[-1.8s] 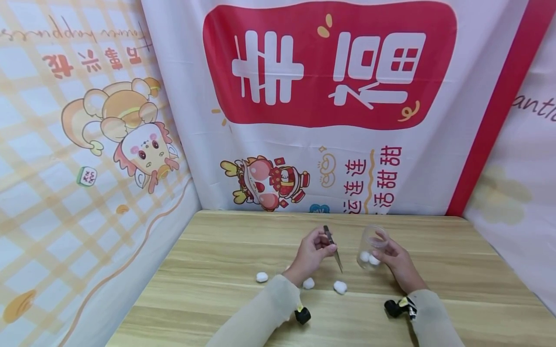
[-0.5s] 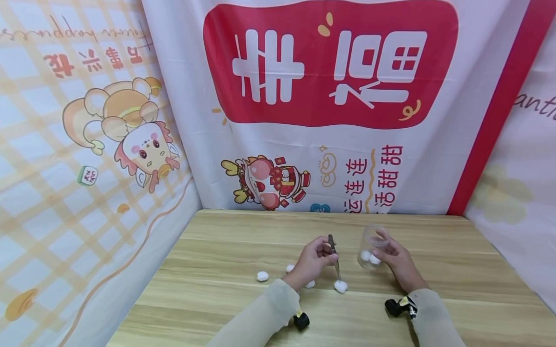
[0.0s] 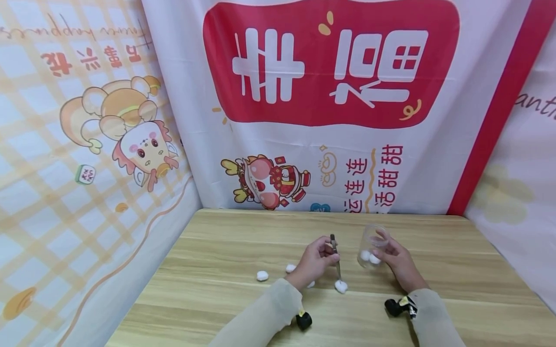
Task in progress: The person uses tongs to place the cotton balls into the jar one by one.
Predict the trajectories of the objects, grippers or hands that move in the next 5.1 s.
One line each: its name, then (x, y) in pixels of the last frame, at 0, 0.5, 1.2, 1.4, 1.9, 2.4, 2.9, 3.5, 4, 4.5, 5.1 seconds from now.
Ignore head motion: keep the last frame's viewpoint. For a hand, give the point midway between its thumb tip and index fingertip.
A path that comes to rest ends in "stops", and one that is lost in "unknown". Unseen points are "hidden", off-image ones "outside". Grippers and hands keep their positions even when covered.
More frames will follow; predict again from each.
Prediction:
metal tweezers: (336, 256) (336, 253) (339, 257) (337, 257) (336, 251) (336, 241) (338, 232) (344, 220) (354, 211) (358, 205) (362, 204)
white cotton ball: (341, 286) (341, 286) (341, 284) (341, 284) (340, 279) (342, 269) (343, 259) (350, 247) (360, 238) (367, 230) (372, 229)
left hand: (334, 251) (334, 248) (337, 254) (336, 252) (333, 246) (334, 237) (336, 227) (342, 216) (351, 208) (355, 201) (359, 200)

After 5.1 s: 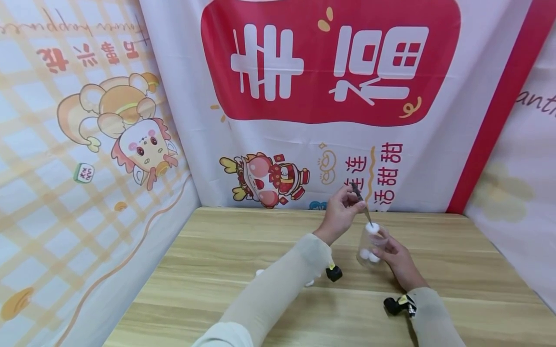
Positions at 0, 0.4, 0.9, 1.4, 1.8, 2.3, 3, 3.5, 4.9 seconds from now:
metal tweezers: (362, 203) (364, 204) (365, 207) (364, 210) (363, 213) (364, 215) (364, 215) (363, 215) (345, 211)
white cotton ball: (372, 227) (373, 229) (376, 232) (373, 235) (374, 237) (373, 239) (374, 239) (368, 255) hidden
left hand: (359, 199) (360, 199) (363, 202) (361, 205) (361, 208) (361, 209) (361, 210) (360, 209) (342, 205)

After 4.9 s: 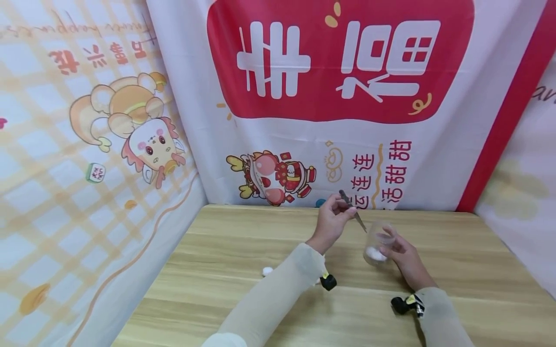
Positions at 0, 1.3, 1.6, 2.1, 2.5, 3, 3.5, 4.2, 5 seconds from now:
metal tweezers: (353, 210) (322, 222) (319, 226) (314, 230) (312, 232) (313, 234) (315, 236) (314, 237) (311, 233)
left hand: (349, 204) (319, 215) (316, 218) (311, 223) (309, 226) (310, 227) (313, 230) (312, 232) (308, 227)

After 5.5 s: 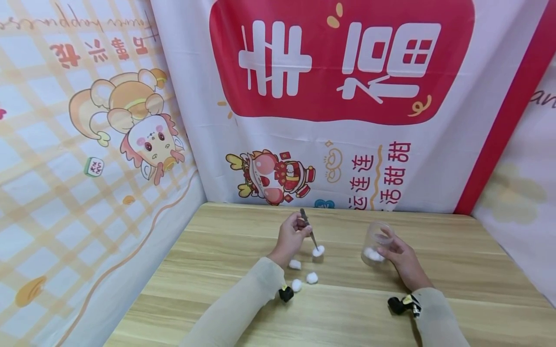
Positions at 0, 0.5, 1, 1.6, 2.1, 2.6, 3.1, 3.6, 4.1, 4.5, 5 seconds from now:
metal tweezers: (309, 228) (311, 223) (312, 220) (316, 216) (319, 213) (324, 209) (330, 206) (337, 205) (342, 203) (348, 202) (355, 202)
white cotton ball: (318, 251) (319, 245) (321, 242) (326, 238) (328, 235) (334, 232) (340, 229) (348, 229) (353, 227) (359, 227) (367, 227)
left hand: (306, 221) (307, 217) (309, 213) (312, 209) (315, 207) (321, 203) (326, 199) (333, 199) (339, 197) (346, 196) (353, 197)

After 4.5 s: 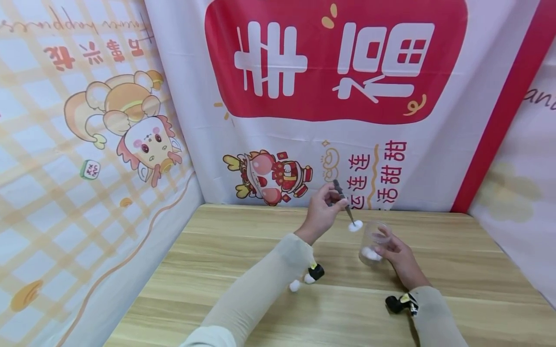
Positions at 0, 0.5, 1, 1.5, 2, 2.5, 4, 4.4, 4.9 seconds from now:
metal tweezers: (344, 201) (351, 201) (357, 201) (361, 200) (364, 202) (363, 206) (358, 207) (354, 208) (348, 209)
white cotton ball: (355, 226) (363, 226) (369, 225) (375, 224) (377, 226) (376, 230) (367, 248) stops
left hand: (342, 196) (349, 196) (353, 196) (359, 194) (361, 197) (359, 200) (353, 200) (349, 201) (343, 203)

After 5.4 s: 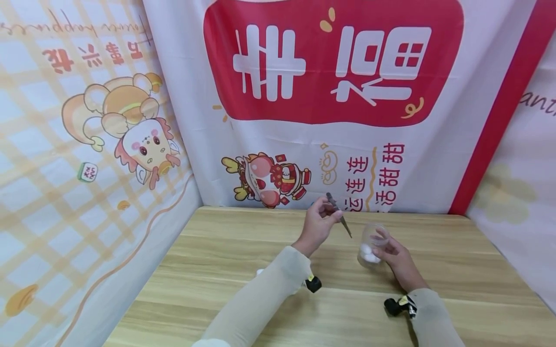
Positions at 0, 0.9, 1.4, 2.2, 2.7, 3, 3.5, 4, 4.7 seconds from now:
metal tweezers: (339, 214) (326, 219) (320, 223) (312, 229) (306, 234) (305, 236) (303, 239) (301, 245) (300, 251)
left hand: (335, 208) (322, 212) (316, 217) (308, 222) (303, 227) (302, 229) (299, 232) (297, 238) (296, 243)

